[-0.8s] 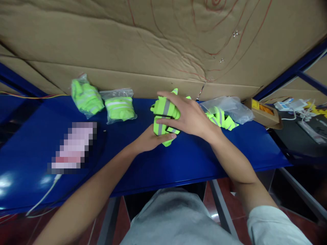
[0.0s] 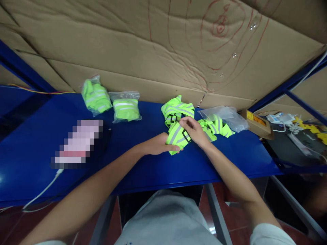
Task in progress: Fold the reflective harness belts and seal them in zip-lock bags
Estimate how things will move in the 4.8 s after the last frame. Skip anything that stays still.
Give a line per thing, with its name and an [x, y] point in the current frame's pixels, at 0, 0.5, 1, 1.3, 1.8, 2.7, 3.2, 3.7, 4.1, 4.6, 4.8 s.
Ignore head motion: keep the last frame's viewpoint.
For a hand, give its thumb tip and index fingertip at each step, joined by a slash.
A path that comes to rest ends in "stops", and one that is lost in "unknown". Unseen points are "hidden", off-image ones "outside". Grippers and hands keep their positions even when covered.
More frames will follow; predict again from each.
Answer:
neon reflective harness belt: [178, 137] [178, 138] [179, 131] [182, 125] [168, 126] [177, 136] [173, 136] [170, 133] [169, 128] [176, 133] [178, 135]
clear zip-lock bag: [217, 114] [217, 114] [217, 114] [217, 114] [217, 114] [182, 110] [181, 106] [190, 105] [188, 103] [198, 115] [198, 116]
left hand: [182, 150]/[182, 151] [183, 151]/[184, 152] [181, 138]/[171, 133] [180, 132]/[176, 126] [175, 125]/[171, 121] [182, 139]/[180, 128] [181, 139]/[177, 129] [177, 134]/[172, 125] [175, 127]/[167, 117] [181, 141]/[175, 122] [182, 142]/[177, 126]
right hand: [180, 121]/[180, 122] [171, 142]/[175, 123] [179, 130]/[181, 121] [177, 131]/[190, 117] [189, 122]/[183, 119] [189, 124]/[187, 124] [184, 131]/[181, 131] [180, 135]/[173, 135] [181, 132]/[177, 129] [186, 127]/[184, 122] [187, 128]/[187, 123]

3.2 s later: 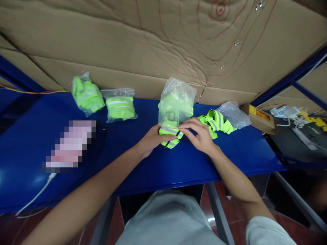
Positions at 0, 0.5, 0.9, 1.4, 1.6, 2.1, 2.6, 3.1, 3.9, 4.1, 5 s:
neon reflective harness belt: [170, 135] [167, 131] [165, 126] [173, 131] [175, 133] [180, 144] [177, 140] [175, 137] [169, 130] [169, 126] [175, 118]
clear zip-lock bag: [177, 102] [188, 101] [185, 98] [196, 111] [196, 112] [184, 114] [188, 112] [188, 105] [179, 103] [177, 98] [171, 101]
left hand: [178, 137]/[174, 126] [174, 132]/[168, 122] [172, 125]/[163, 114] [178, 140]/[171, 119] [180, 140]/[174, 124] [184, 153]/[183, 135] [183, 147]/[181, 134] [180, 143]/[177, 131] [176, 134]/[165, 123] [176, 130]/[171, 120] [174, 127]/[176, 121]
right hand: [181, 129]/[178, 129] [177, 134]/[170, 133] [178, 130]/[174, 127] [183, 125]/[181, 120] [185, 125]/[185, 119] [181, 129]/[178, 128] [184, 128]/[179, 127] [182, 132]/[174, 127] [177, 135]/[168, 133] [180, 132]/[173, 130] [179, 126]/[176, 126]

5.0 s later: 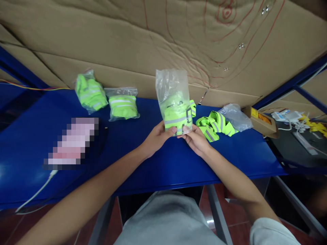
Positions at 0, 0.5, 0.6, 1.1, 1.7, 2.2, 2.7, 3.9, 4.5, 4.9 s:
neon reflective harness belt: [178, 118] [165, 109] [162, 116] [178, 147] [169, 148] [171, 144] [170, 147] [174, 147] stops
clear zip-lock bag: [174, 101] [164, 109] [164, 116] [177, 143] [170, 144] [172, 141] [172, 143] stops
left hand: [177, 127]/[178, 121] [180, 130]/[180, 122] [182, 132]/[185, 129] [173, 132]/[174, 120] [183, 142]/[181, 128] [182, 136]/[178, 125] [175, 122]/[179, 124] [173, 121]/[175, 123] [169, 119]/[173, 120] [170, 120]/[173, 121]
right hand: [182, 127]/[179, 126] [194, 121]/[186, 120] [189, 125]/[181, 117] [193, 128]/[193, 111] [183, 136]/[176, 129] [184, 131]/[181, 132] [190, 130]/[192, 131] [191, 126]/[193, 132] [191, 125]/[192, 128] [191, 127]/[192, 131]

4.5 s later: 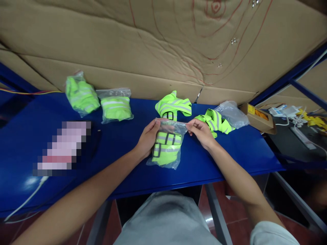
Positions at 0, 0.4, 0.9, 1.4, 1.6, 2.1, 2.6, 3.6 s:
neon reflective harness belt: [167, 148] [167, 149] [168, 151] [169, 153] [169, 154] [171, 158] [172, 163] [171, 167]
clear zip-lock bag: [168, 144] [167, 145] [168, 147] [169, 149] [169, 150] [170, 154] [171, 159] [170, 162]
left hand: [163, 119]/[167, 121] [163, 120]/[168, 122] [165, 122]/[170, 123] [168, 124]/[174, 125] [169, 125]/[175, 127] [173, 128]/[179, 129] [176, 133]/[183, 132] [175, 133]/[174, 135]
right hand: [185, 125]/[187, 127] [186, 127]/[187, 130] [186, 129]/[187, 130] [184, 131]/[185, 132] [184, 133]/[185, 133] [181, 135]/[184, 136] [179, 139]/[184, 140] [178, 138]/[180, 140]

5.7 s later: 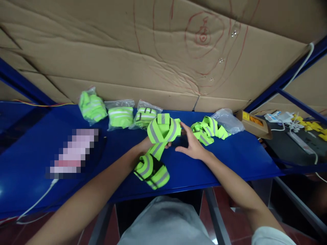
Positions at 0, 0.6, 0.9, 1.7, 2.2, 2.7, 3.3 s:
neon reflective harness belt: [157, 148] [172, 144] [173, 134] [162, 131] [165, 135] [163, 127] [164, 129]
left hand: [171, 134]/[172, 137] [175, 146]/[182, 148] [174, 142]/[178, 135] [162, 122]/[164, 127] [160, 120]/[158, 118] [167, 154]/[171, 150] [161, 161]/[165, 155]
right hand: [174, 149]/[179, 124] [192, 124]/[192, 125] [201, 119]/[199, 117] [171, 151]/[171, 147] [167, 167]/[164, 150] [168, 164]/[166, 141] [165, 165]/[165, 148]

